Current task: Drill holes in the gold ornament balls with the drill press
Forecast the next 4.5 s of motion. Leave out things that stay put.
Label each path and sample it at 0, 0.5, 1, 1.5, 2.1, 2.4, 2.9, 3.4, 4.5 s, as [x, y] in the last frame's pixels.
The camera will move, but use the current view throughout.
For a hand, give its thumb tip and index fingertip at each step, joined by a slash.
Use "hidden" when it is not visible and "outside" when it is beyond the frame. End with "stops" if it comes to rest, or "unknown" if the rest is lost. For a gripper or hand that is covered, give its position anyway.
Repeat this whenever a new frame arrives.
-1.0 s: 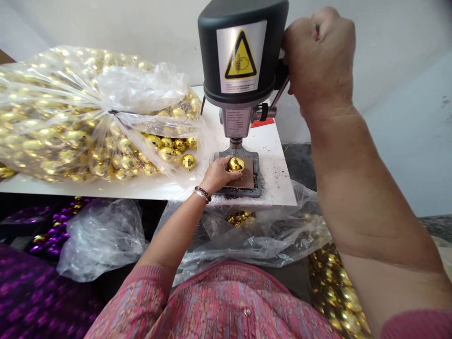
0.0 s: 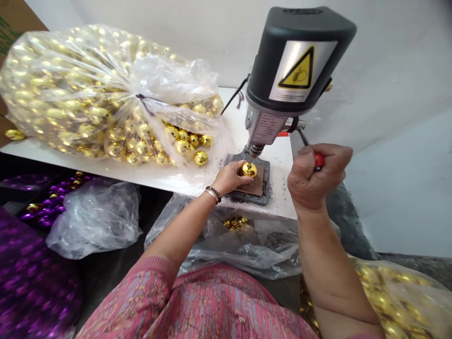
gold ornament ball: [249, 170] [250, 170] [242, 194] hidden hidden hidden hidden hidden hidden
gold ornament ball: [201, 158] [201, 158] [201, 158] [204, 157] [238, 167] [242, 166] [247, 171] stops
drill press lever with red knob: [311, 151] [304, 157] [313, 141] [323, 123] [324, 109] [323, 107] [323, 110] [316, 141] [319, 140]
left hand: [251, 179]/[250, 170] [251, 179]/[250, 170] [241, 207]/[244, 185] [208, 159]/[202, 155] [243, 169]/[243, 165] [249, 170]/[246, 164] [249, 180]/[247, 161] [250, 180]/[248, 162] [250, 181]/[249, 164]
right hand: [308, 150]/[305, 151] [299, 157]/[300, 159] unknown

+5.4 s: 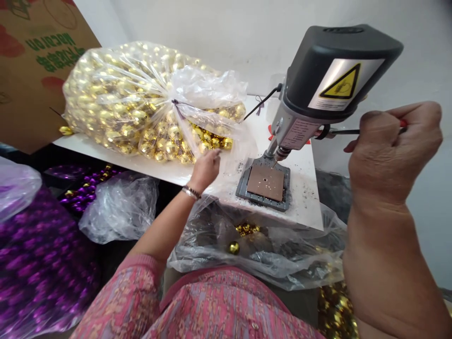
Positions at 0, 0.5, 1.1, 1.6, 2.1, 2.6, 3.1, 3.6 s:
gold ornament ball: hidden hidden [223, 163] [247, 169] [264, 171] [266, 174] stops
drill press lever with red knob: [354, 139] [354, 134] [351, 133] [356, 129] [356, 125] [358, 126] [350, 149] [343, 154]
left hand: [219, 159]/[224, 153] [214, 154]/[213, 145] [225, 166]/[226, 159] [252, 168]/[250, 167] [270, 176]/[264, 169] [268, 183]/[266, 165] stops

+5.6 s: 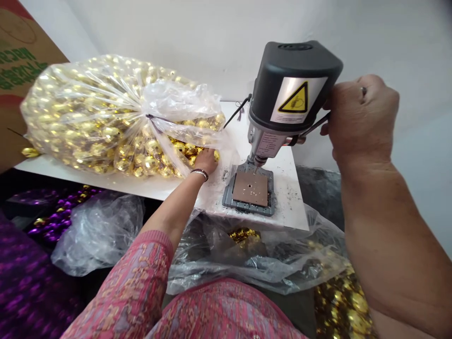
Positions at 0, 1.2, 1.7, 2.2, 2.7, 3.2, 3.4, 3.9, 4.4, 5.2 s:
gold ornament ball: hidden [247, 179] [252, 180] [252, 180] [253, 181] [254, 181] [253, 183] [239, 237] hidden hidden
gold ornament ball: hidden [213, 178] [213, 178] [213, 178] [213, 178] [213, 178] [213, 178] [213, 178] [215, 177] [248, 178]
drill press lever with red knob: [321, 121] [319, 122] [320, 126] [317, 155] [312, 162] [314, 160] [323, 136] [321, 136] [320, 139] [319, 126]
left hand: [213, 160]/[214, 151] [250, 187]/[247, 171] [252, 190]/[252, 171] [252, 190]/[253, 172] [252, 190]/[254, 174] [253, 191]/[254, 176] [252, 193]/[255, 176] [234, 203]/[235, 186] [215, 184]/[213, 174] [252, 181]/[249, 177]
right hand: [334, 88]/[337, 102] [337, 81]/[348, 98] [336, 89]/[347, 104] [313, 156]/[318, 159] [308, 162]/[310, 164] [310, 157]/[315, 160] [334, 119]/[337, 130] [333, 121]/[338, 128] [330, 125]/[335, 132] [335, 86]/[355, 102]

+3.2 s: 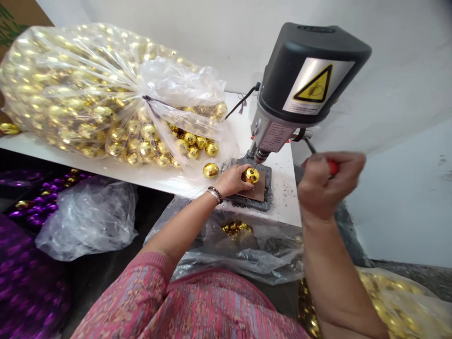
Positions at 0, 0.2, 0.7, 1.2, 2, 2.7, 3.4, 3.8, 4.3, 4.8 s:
gold ornament ball: [252, 175] [250, 177] [233, 229] hidden hidden hidden hidden hidden hidden hidden
gold ornament ball: [210, 170] [210, 170] [210, 170] [212, 169] [246, 171] [252, 174] [252, 175] [252, 176] [242, 193] [222, 245]
drill press lever with red knob: [318, 156] [330, 131] [328, 132] [327, 134] [327, 120] [329, 139] [315, 157] [319, 155] [330, 130] [330, 130]
left hand: [250, 185]/[252, 171] [249, 187]/[253, 171] [230, 196]/[232, 180] [212, 176]/[211, 166] [250, 175]/[247, 171] [252, 183]/[249, 167] [253, 184]/[251, 169] [253, 185]/[251, 168] [241, 204]/[244, 183] [208, 145]/[210, 141]
right hand: [315, 152]/[318, 156] [345, 113]/[346, 126] [343, 116]/[347, 124] [339, 120]/[344, 127] [350, 78]/[371, 96] [328, 132]/[339, 140] [312, 157]/[311, 158] [318, 153]/[317, 156] [346, 107]/[346, 119] [345, 110]/[347, 122]

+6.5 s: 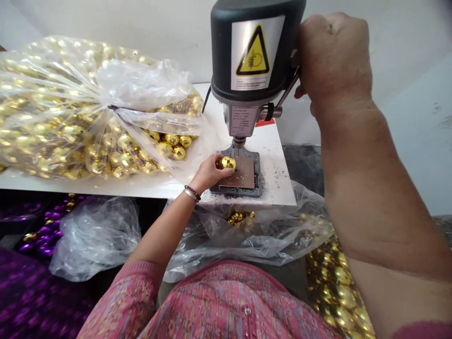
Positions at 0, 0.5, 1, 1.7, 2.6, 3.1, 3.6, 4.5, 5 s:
gold ornament ball: [228, 164] [238, 166] [237, 164] [239, 165] [239, 165] [238, 168] [229, 195] [222, 226] hidden
drill press lever with red knob: hidden hidden [291, 86] [291, 127] [281, 143] [297, 99] [299, 96] [296, 101] [296, 101]
left hand: [232, 171]/[226, 160] [239, 175]/[238, 160] [242, 174]/[240, 161] [242, 175]/[241, 161] [243, 175]/[242, 161] [241, 177]/[239, 160] [233, 207]/[228, 182] [224, 209]/[220, 188] unknown

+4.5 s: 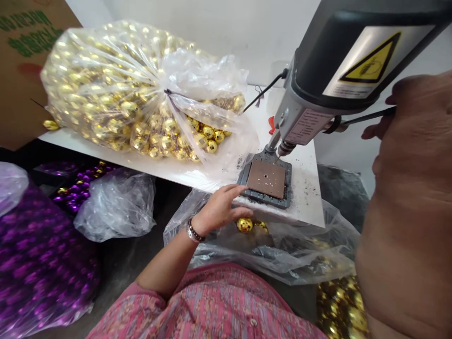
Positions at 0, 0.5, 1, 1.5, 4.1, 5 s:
gold ornament ball: hidden hidden hidden [232, 155] [268, 169] [269, 169]
drill press lever with red knob: [376, 115] [379, 114] [379, 117] [377, 116] [369, 99] [355, 147]
right hand: [410, 85]/[401, 93] [410, 84]/[404, 102] [404, 91]/[414, 101] [402, 95]/[413, 104] [421, 27]/[442, 51] [348, 150]/[346, 150]

